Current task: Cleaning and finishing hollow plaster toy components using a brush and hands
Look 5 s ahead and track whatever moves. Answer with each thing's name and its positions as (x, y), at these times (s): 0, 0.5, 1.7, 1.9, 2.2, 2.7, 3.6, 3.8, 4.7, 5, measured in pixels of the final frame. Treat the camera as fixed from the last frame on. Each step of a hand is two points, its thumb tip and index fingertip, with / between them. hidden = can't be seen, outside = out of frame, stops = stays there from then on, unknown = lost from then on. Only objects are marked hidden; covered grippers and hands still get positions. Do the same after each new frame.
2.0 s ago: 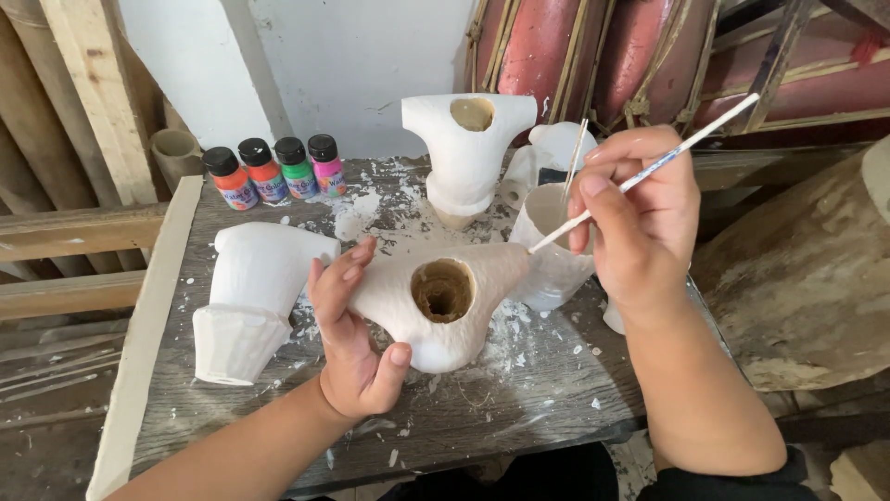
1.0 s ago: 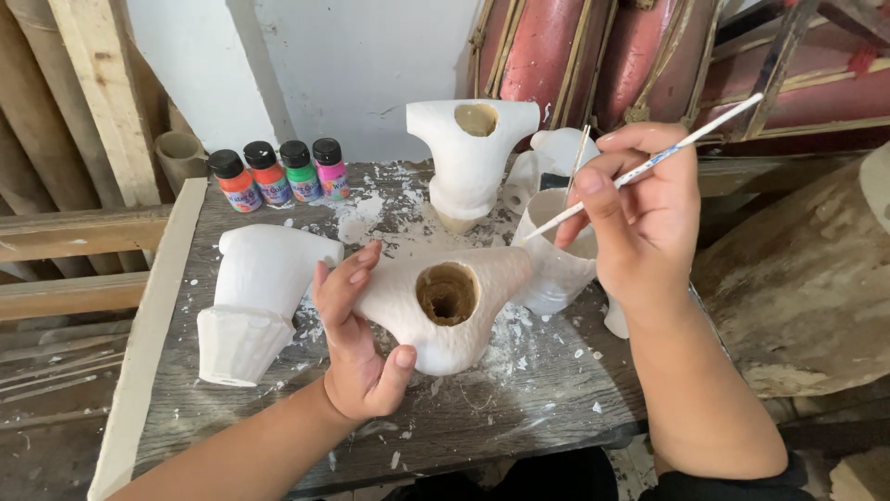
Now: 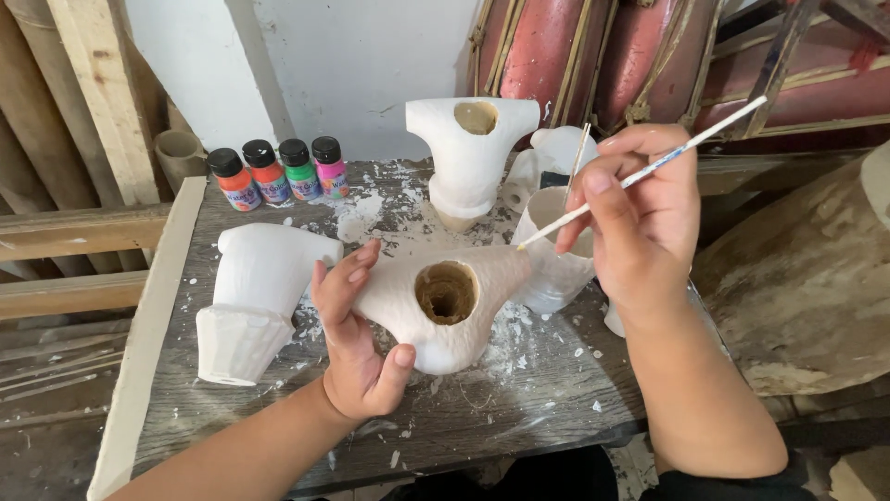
thin white paintbrush: (642, 173) (592, 198) (631, 188) (608, 182) (576, 188) (629, 177) (642, 172) (619, 183) (634, 172) (620, 179)
left hand: (406, 347)/(366, 280) (405, 347)/(366, 279) (407, 348)/(368, 279) (407, 348)/(368, 280) (408, 346)/(368, 280) (406, 347)/(368, 279) (406, 347)/(368, 279) (406, 347)/(369, 280) (406, 348)/(371, 281) (406, 347)/(379, 298)
right hand: (595, 176)/(608, 154) (553, 204)/(572, 180) (575, 195)/(596, 183) (583, 194)/(593, 177) (539, 214)/(559, 196) (565, 203)/(593, 195) (575, 198)/(607, 193) (563, 205)/(594, 201) (575, 198)/(600, 194) (563, 200)/(590, 195)

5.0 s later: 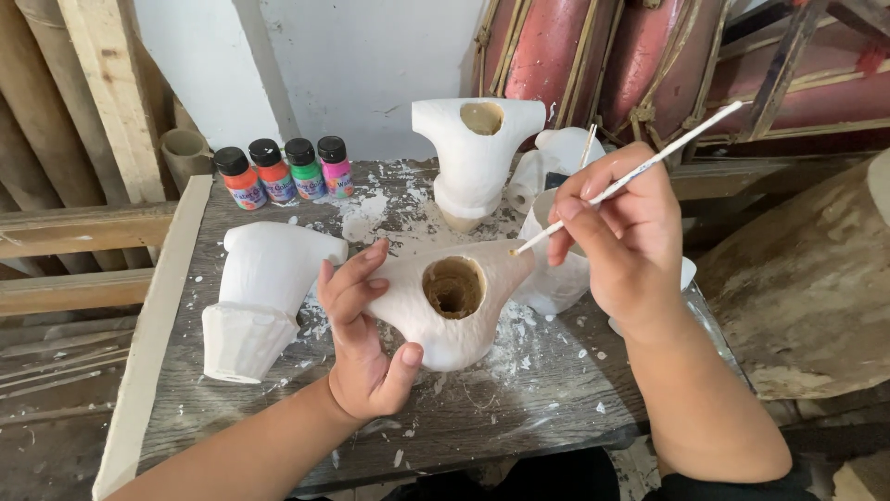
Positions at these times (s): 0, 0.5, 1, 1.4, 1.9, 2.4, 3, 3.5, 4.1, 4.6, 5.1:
thin white paintbrush: (627, 178) (591, 166) (562, 231) (565, 235) (563, 229) (561, 238) (566, 234) (569, 227) (578, 204) (659, 153) (615, 213)
right hand: (570, 199)/(597, 194) (577, 186)/(562, 195) (559, 242)/(545, 249) (574, 244)/(556, 251) (573, 241)/(549, 249) (573, 247)/(554, 261) (581, 242)/(553, 254) (579, 234)/(549, 240) (581, 202)/(569, 200) (725, 106)/(713, 105) (683, 157)/(671, 148)

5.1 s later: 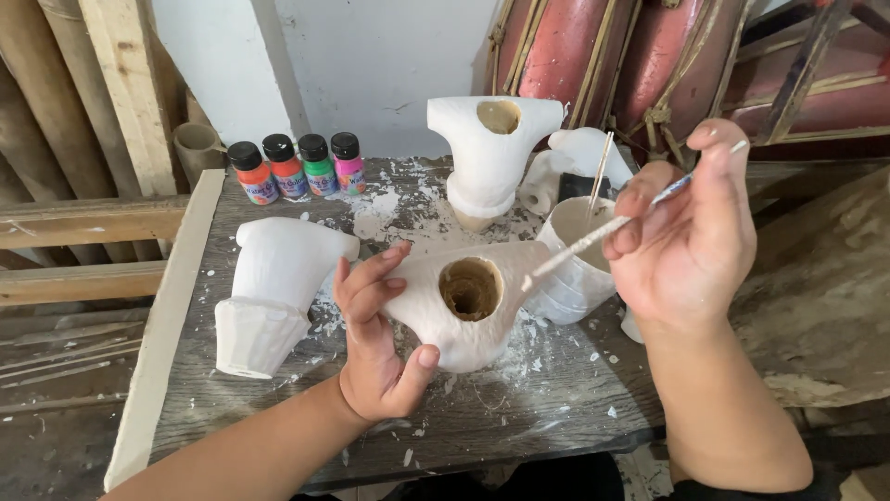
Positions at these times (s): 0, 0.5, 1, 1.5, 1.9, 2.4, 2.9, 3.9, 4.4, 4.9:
thin white paintbrush: (634, 214) (652, 215) (634, 222) (671, 215) (645, 229) (654, 232) (684, 224) (653, 232) (702, 217) (682, 216)
right hand: (707, 159)/(694, 150) (654, 196)/(661, 176) (620, 202)/(638, 190) (645, 189)/(662, 185) (622, 208)/(639, 201) (628, 210)/(646, 204) (652, 198)/(674, 194) (637, 215)/(652, 188) (670, 194)/(680, 182) (645, 195)/(656, 183)

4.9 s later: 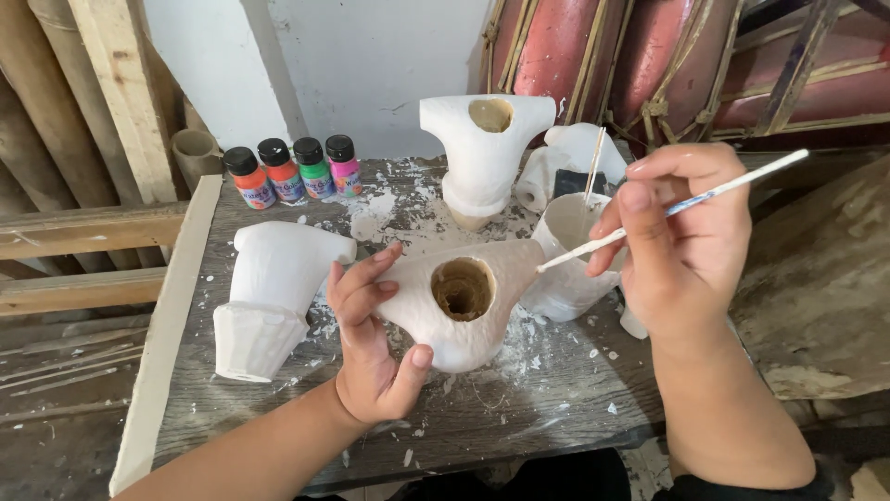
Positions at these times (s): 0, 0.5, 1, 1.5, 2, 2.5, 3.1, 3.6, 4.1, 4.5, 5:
thin white paintbrush: (672, 210) (672, 223) (670, 229) (676, 222) (674, 203) (693, 214) (678, 218) (638, 239) (661, 239) (695, 212) (693, 216)
right hand: (634, 189)/(646, 177) (632, 200)/(643, 191) (631, 205)/(642, 195) (637, 198)/(649, 189) (645, 179)/(651, 164) (657, 188)/(667, 175) (649, 193)/(660, 173) (615, 220)/(625, 195) (631, 218)/(644, 191) (665, 186)/(678, 169) (669, 191)/(677, 173)

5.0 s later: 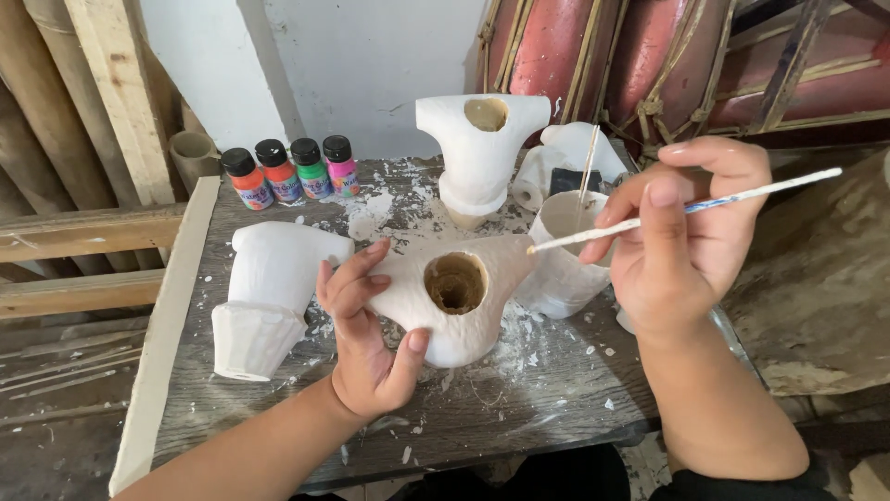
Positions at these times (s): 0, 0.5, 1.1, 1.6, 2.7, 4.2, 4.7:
thin white paintbrush: (684, 210) (652, 237) (656, 222) (607, 205) (646, 200) (650, 192) (650, 203)
right hand: (660, 186)/(668, 169) (617, 212)/(631, 199) (621, 201)/(632, 187) (583, 213)/(584, 179) (595, 200)/(611, 184) (600, 194)/(611, 177) (595, 203)/(605, 191)

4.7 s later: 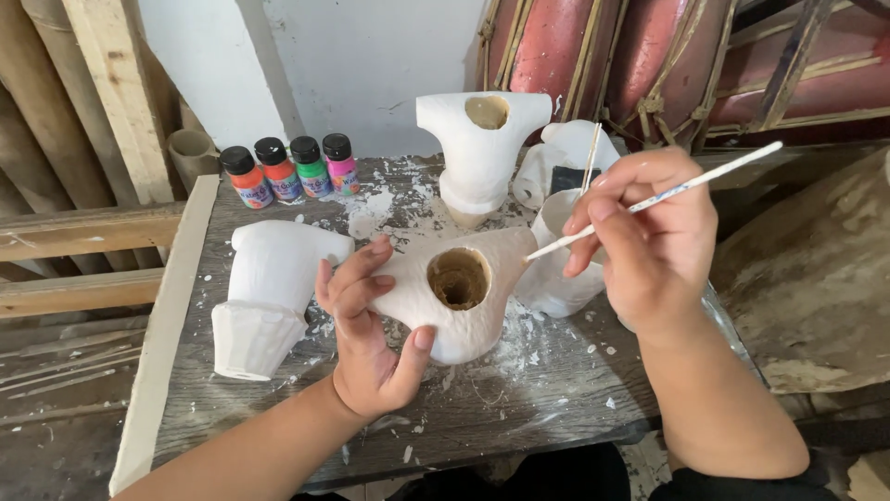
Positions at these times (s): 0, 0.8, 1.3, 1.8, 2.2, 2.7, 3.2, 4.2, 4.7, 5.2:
thin white paintbrush: (654, 200) (670, 201) (657, 197) (677, 157) (585, 198) (561, 221) (566, 226) (565, 236) (565, 243) (569, 236)
hollow plaster torso piece: (455, 291) (456, 291) (457, 292) (458, 289) (453, 301) (455, 309) (451, 304) (449, 308) (446, 314) (453, 304)
left hand: (422, 329)/(387, 294) (423, 330)/(390, 295) (424, 331)/(389, 295) (425, 334)/(388, 276) (408, 331)/(360, 246) (387, 354)/(427, 260) (385, 339)/(411, 244) (382, 338)/(418, 251) (412, 375)/(367, 262) (389, 317)/(390, 274)
right hand: (599, 201)/(609, 188) (617, 199)/(631, 182) (613, 195)/(625, 172) (658, 147)/(650, 150) (576, 212)/(567, 205) (556, 226)/(550, 232) (564, 240)/(541, 246) (564, 248)/(547, 263) (560, 258)/(567, 278) (573, 251)/(561, 269)

